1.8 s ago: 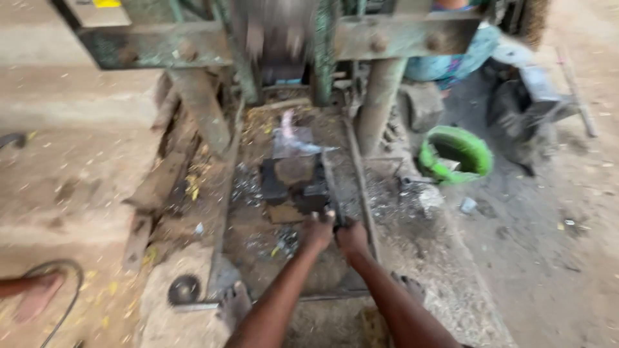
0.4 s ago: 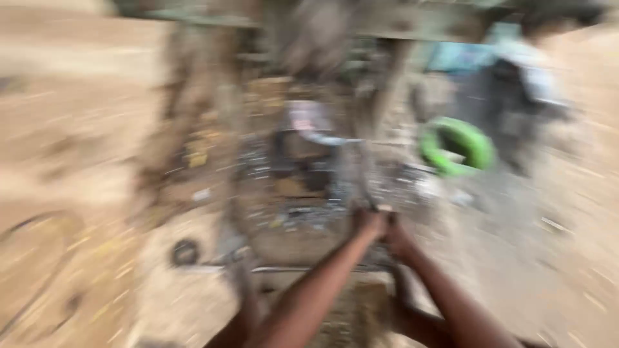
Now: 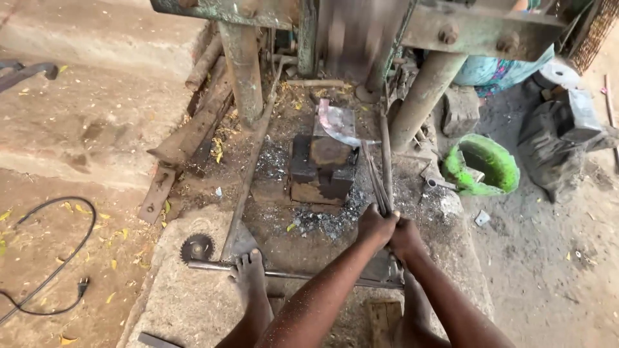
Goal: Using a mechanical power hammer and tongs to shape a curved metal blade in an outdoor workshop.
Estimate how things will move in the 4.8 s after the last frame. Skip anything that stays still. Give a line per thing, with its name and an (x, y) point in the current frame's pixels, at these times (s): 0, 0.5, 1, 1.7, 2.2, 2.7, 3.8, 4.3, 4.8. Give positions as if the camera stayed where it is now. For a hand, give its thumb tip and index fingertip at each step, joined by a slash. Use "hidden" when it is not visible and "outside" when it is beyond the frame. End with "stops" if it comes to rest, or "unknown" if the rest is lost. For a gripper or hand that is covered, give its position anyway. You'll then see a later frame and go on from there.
curved metal blade: (334, 133) (336, 122) (338, 125) (348, 126) (345, 134) (347, 128) (345, 132) (338, 132) (341, 142)
long metal tongs: (378, 186) (372, 174) (381, 175) (397, 175) (398, 188) (391, 178) (390, 178) (393, 181) (401, 193)
left hand: (395, 212)/(382, 211) (394, 198)/(385, 202) (403, 198)/(392, 203) (415, 199)/(403, 205) (420, 211)/(414, 216) (418, 202)/(409, 208) (409, 201)/(405, 206) (417, 202)/(414, 211) (427, 212)/(421, 221)
right hand: (380, 227)/(382, 232) (379, 206)/(381, 215) (390, 210)/(392, 218) (399, 214)/(403, 219) (408, 225)/(409, 233) (402, 215)/(405, 223) (397, 215)/(399, 223) (407, 216)/(407, 221) (416, 230)/(416, 234)

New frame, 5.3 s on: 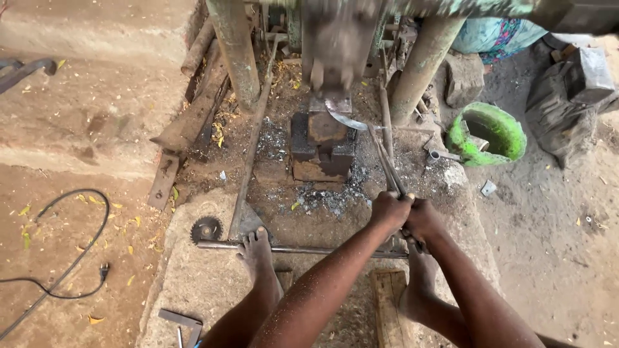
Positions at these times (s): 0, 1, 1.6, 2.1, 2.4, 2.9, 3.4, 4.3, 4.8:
curved metal blade: (341, 118) (337, 100) (330, 95) (346, 109) (341, 112) (340, 119) (343, 110) (345, 110) (338, 106)
long metal tongs: (390, 171) (352, 153) (354, 148) (383, 158) (393, 164) (400, 175) (394, 162) (388, 157) (385, 152)
left hand: (411, 197)/(407, 203) (354, 180)/(348, 183) (361, 173)/(359, 179) (401, 183)/(398, 192) (416, 189)/(409, 194) (425, 197)/(419, 204) (416, 187)/(409, 192) (410, 179)/(405, 189) (406, 173)/(403, 183)
right hand: (399, 210)/(400, 221) (332, 196)/(341, 196) (345, 185)/(349, 190) (386, 195)/(388, 205) (402, 202)/(404, 210) (413, 217)/(414, 217) (405, 206)/(408, 210) (393, 197)/(396, 202) (393, 190)/(395, 196)

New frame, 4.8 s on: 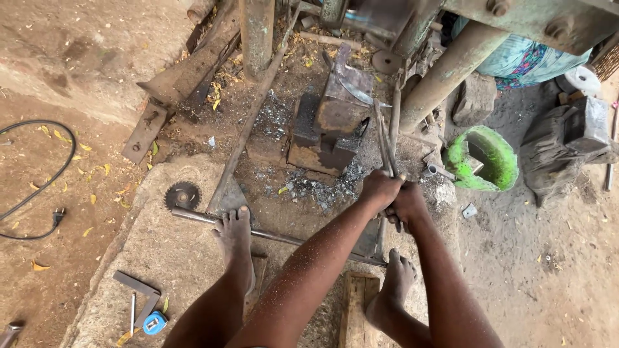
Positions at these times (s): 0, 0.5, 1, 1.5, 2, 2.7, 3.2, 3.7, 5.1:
curved metal blade: (350, 89) (344, 93) (346, 100) (339, 108) (351, 110) (357, 101) (360, 94) (359, 82) (358, 108)
long metal tongs: (387, 150) (394, 157) (400, 162) (399, 175) (390, 180) (382, 173) (362, 152) (356, 144) (404, 182)
left hand: (403, 175)/(397, 185) (415, 183)/(406, 186) (424, 188)/(415, 198) (428, 199)/(419, 209) (412, 211)/(404, 219) (391, 202)/(384, 208) (359, 183)/(353, 187) (354, 170)/(348, 174) (429, 211)/(417, 216)
right hand: (385, 190)/(386, 196) (402, 199)/(403, 203) (410, 207)/(412, 209) (416, 218)/(416, 219) (396, 224)/(394, 229) (376, 209)/(375, 221) (343, 188)/(340, 196) (332, 177)/(333, 184) (413, 226)/(411, 229)

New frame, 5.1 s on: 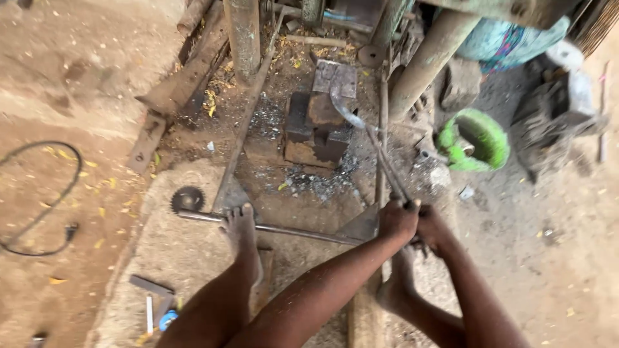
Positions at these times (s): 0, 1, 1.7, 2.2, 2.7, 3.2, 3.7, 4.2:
curved metal blade: (340, 107) (347, 97) (351, 93) (338, 95) (332, 105) (337, 114) (344, 111) (347, 102)
long metal tongs: (391, 175) (390, 158) (383, 144) (386, 151) (389, 163) (400, 178) (401, 174) (395, 162)
left hand: (416, 201)/(406, 206) (404, 184)/(400, 190) (400, 168)/(394, 177) (407, 177)/(399, 181) (413, 189)/(403, 193) (425, 204)/(412, 206) (424, 202)/(416, 206) (418, 189)/(410, 198)
right hand: (403, 217)/(402, 220) (392, 196)/(393, 204) (386, 181)/(387, 191) (396, 191)/(397, 198) (403, 200)/(405, 207) (418, 217)/(419, 225) (416, 213)/(417, 221) (406, 202)/(407, 210)

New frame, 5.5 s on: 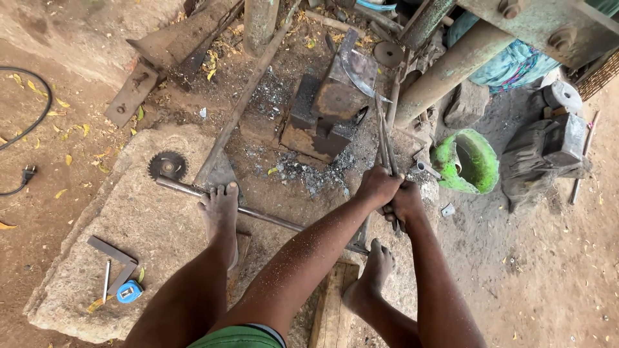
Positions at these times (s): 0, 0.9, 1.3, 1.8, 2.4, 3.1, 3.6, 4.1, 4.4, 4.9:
curved metal blade: (354, 79) (346, 86) (347, 85) (347, 81) (357, 81) (353, 78) (335, 84) (344, 90) (346, 100) (346, 112)
long metal tongs: (386, 146) (382, 159) (376, 159) (337, 128) (339, 133) (326, 128) (301, 129) (295, 135) (293, 146) (291, 157)
left hand: (400, 175)/(392, 184) (400, 192)/(390, 198) (393, 192)/(372, 190) (345, 150)/(340, 148) (349, 150)/(344, 152) (334, 143)/(333, 153) (305, 147)/(299, 159) (295, 156)/(289, 168) (289, 163)/(286, 170) (285, 179)/(284, 180)
right hand: (384, 186)/(385, 195) (387, 203)/(384, 209) (377, 204)/(388, 200) (337, 185)/(333, 187) (345, 181)/(344, 182) (321, 175)/(322, 176) (288, 181)/(287, 180) (271, 190)/(275, 185) (265, 203)/(267, 195) (258, 215)/(254, 211)

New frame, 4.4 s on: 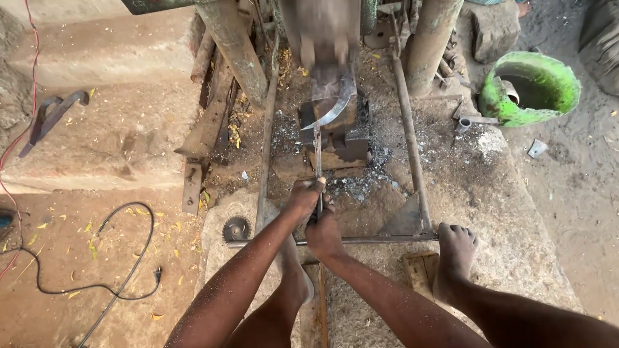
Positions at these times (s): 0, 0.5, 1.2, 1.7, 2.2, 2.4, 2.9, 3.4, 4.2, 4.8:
curved metal blade: (340, 105) (344, 115) (327, 103) (325, 93) (315, 108) (321, 111) (334, 102) (341, 87) (338, 96) (340, 99)
long metal tongs: (318, 164) (318, 174) (321, 161) (331, 147) (312, 161) (310, 169) (324, 156) (339, 141) (326, 143) (320, 148)
left hand: (322, 179)/(326, 185) (322, 193)/(325, 195) (333, 176)/(338, 181) (345, 155)/(350, 161) (324, 176)/(328, 188) (320, 186)/(325, 194) (332, 171)/(336, 178) (349, 151)/(351, 157) (335, 156)/(339, 160) (323, 162)/(326, 173)
right hand: (316, 220)/(317, 212) (312, 231)/(310, 230) (338, 214)/(336, 209) (354, 193)/(353, 195) (327, 214)/(325, 210) (322, 223)/(320, 209) (336, 208)/(336, 196) (353, 187)/(352, 189) (334, 191)/(336, 196) (316, 199)/(318, 201)

